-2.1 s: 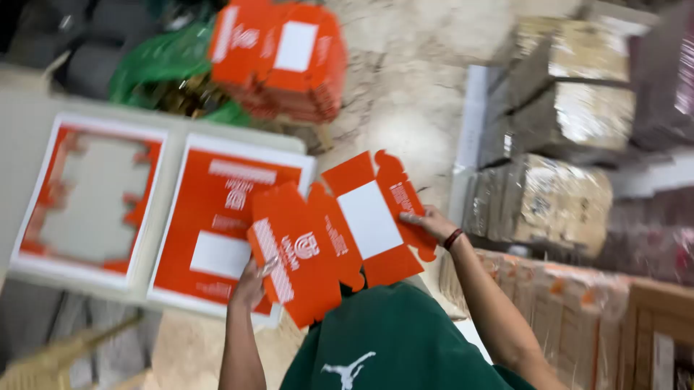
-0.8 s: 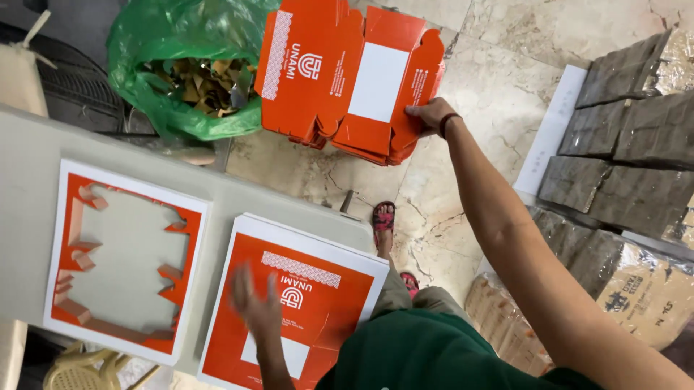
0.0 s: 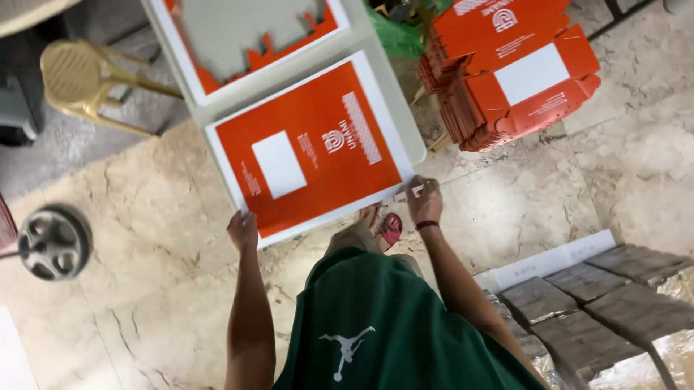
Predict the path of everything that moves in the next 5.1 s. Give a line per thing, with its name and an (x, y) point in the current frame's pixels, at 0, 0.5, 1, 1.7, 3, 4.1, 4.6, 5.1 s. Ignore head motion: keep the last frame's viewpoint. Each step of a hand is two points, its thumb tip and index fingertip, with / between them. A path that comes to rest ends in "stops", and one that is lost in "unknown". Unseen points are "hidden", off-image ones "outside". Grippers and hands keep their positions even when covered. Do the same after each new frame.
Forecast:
orange printed sheets with white border: (309, 149) (306, 151) (309, 144) (309, 144) (308, 144) (307, 146) (291, 158) (298, 158)
left hand: (254, 212)/(239, 208) (249, 210)/(239, 204) (216, 128)/(210, 107) (217, 124)/(218, 115) (215, 125)/(212, 112) (240, 203)/(240, 191) (242, 229)/(243, 224) (251, 238)/(235, 221)
right hand: (407, 186)/(415, 182) (413, 180)/(420, 180) (406, 173)/(422, 171) (403, 173)/(423, 171) (402, 174)/(418, 171) (396, 169)/(413, 168) (395, 173)/(410, 190) (383, 177)/(388, 185)

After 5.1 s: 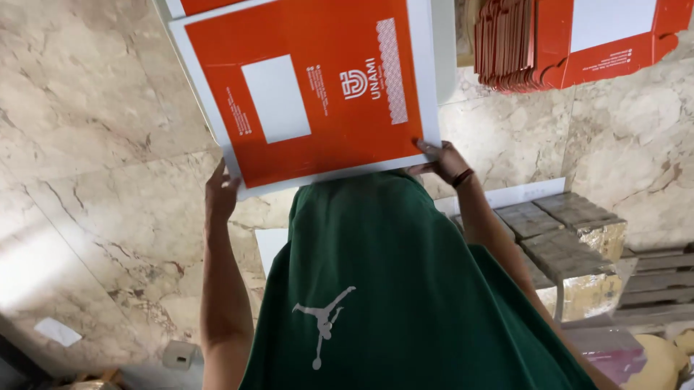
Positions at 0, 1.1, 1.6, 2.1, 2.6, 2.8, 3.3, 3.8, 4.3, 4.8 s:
orange printed sheets with white border: (312, 91) (312, 85) (316, 83) (316, 78) (333, 91) (332, 97) (331, 95) (333, 92) (327, 92) (325, 96)
left hand: (244, 177)/(223, 154) (372, 102)/(385, 28) (376, 105)/(384, 37) (334, 122)/(369, 101) (325, 158)/(376, 132) (336, 158)/(387, 134) (349, 149)/(384, 115) (348, 133)/(387, 114) (328, 139)/(363, 110) (294, 145)/(329, 120)
right hand: (413, 142)/(412, 147) (418, 2)/(416, 7) outside (460, 160)/(443, 155) (368, 159)/(369, 160) (366, 152)/(372, 179) (369, 148)/(367, 171) (366, 153)/(364, 151) (356, 156)/(359, 180) (335, 169)/(330, 173)

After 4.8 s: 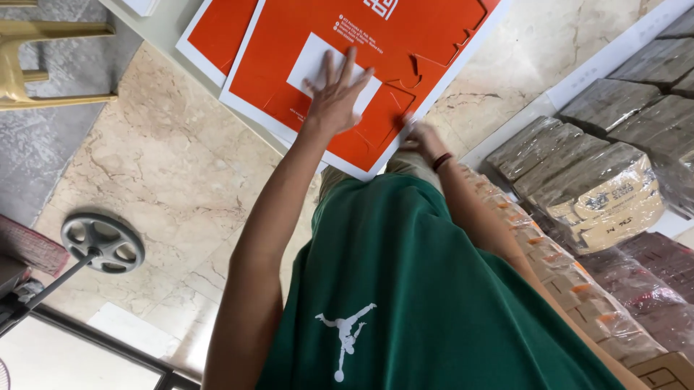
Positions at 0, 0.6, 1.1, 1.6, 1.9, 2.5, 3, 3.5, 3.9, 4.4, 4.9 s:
orange printed sheets with white border: (356, 46) (362, 44) (362, 31) (372, 21) (379, 54) (309, 7) (336, 71) (332, 70) (338, 70) (336, 69) (340, 62)
left hand: (353, 115)/(373, 67) (356, 124)/(373, 72) (338, 120)/(344, 55) (314, 28)/outside (313, 15)/outside (264, 102)/(268, 101) (407, 149)/(418, 148) (452, 64)/outside (439, 48)/outside (371, 119)/(348, 69) (381, 107)/(353, 50)
right hand: (406, 114)/(402, 123) (390, 130)/(409, 154) (383, 143)/(380, 139) (389, 119)/(391, 137) (397, 141)/(401, 132) (448, 34)/(467, 10) outside (436, 33)/(471, 26) (443, 18)/(482, 12) (413, 101)/(411, 114) (402, 91)/(398, 100)

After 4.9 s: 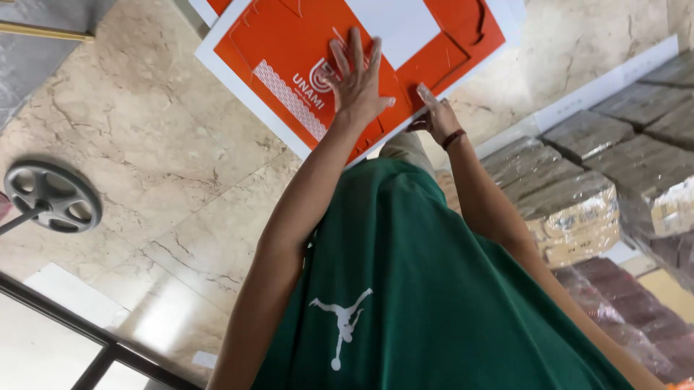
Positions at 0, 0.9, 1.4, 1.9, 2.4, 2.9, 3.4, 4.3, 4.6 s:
left hand: (393, 102)/(376, 39) (418, 81)/(373, 16) (392, 95)/(373, 31) (387, 95)/(371, 28) (358, 80)/(318, 57) (326, 130)/(296, 140) (323, 143)/(310, 154) (308, 131)/(287, 144) (312, 139)/(280, 141)
right hand: (418, 90)/(409, 99) (414, 92)/(422, 126) (408, 92)/(419, 120) (413, 98)/(420, 129) (456, 85)/(451, 108) (495, 23)/outside (509, 24)/outside outside outside

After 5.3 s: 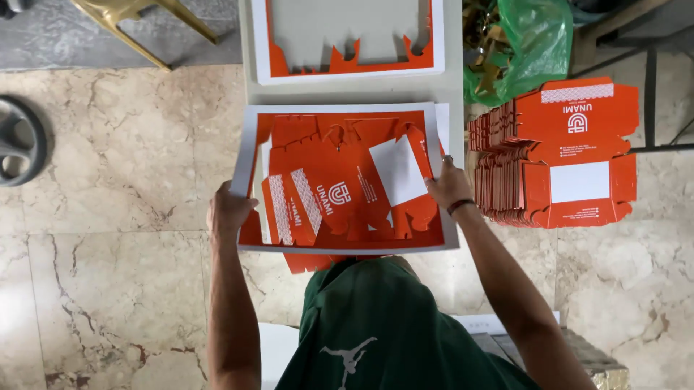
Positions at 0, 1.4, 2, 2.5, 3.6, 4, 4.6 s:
orange printed sheets with white border: (347, 179) (342, 4) stops
orange die-cut box blanks: (352, 193) (352, 193) (352, 193) (341, 199) (342, 213) (353, 182) (471, 199)
left hand: (255, 201)/(236, 181) (307, 58)/(287, 9) (294, 107)/(272, 75) (293, 189)/(260, 173) (262, 176)/(255, 131) (274, 155)/(267, 124) (448, 115)/(454, 103)
right hand: (428, 180)/(442, 162) (408, 24)/(431, 8) (421, 110)/(435, 82) (389, 208)/(417, 184) (417, 265)/(443, 249) (418, 254)/(424, 243) (510, 265)/(511, 263)

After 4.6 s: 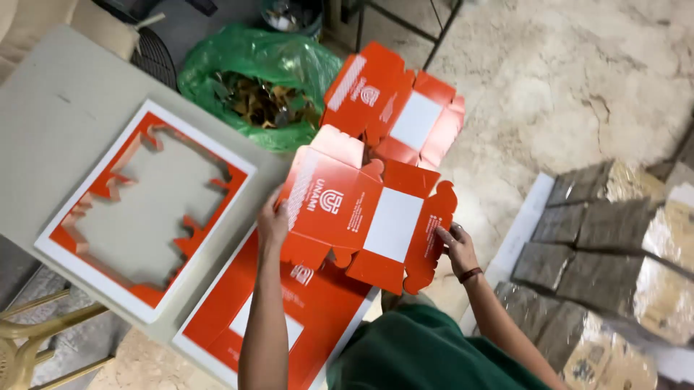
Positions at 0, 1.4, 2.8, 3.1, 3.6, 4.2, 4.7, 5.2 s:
orange die-cut box blanks: (363, 213) (392, 94) (385, 113) stops
orange printed sheets with white border: (284, 303) (284, 303) (287, 284) (285, 286) (282, 290) stops
left hand: (280, 193)/(275, 181) (329, 105)/(304, 88) (210, 323)/(187, 314) (209, 325)/(184, 312) (178, 336)/(184, 326) (223, 369)/(201, 363) (237, 363)/(197, 366) outside/(257, 381)
right hand: (436, 222)/(438, 216) (460, 92)/(457, 99) (383, 252)/(387, 242) (381, 252)/(387, 243) (382, 250)/(389, 240) (379, 251)/(382, 239) stops

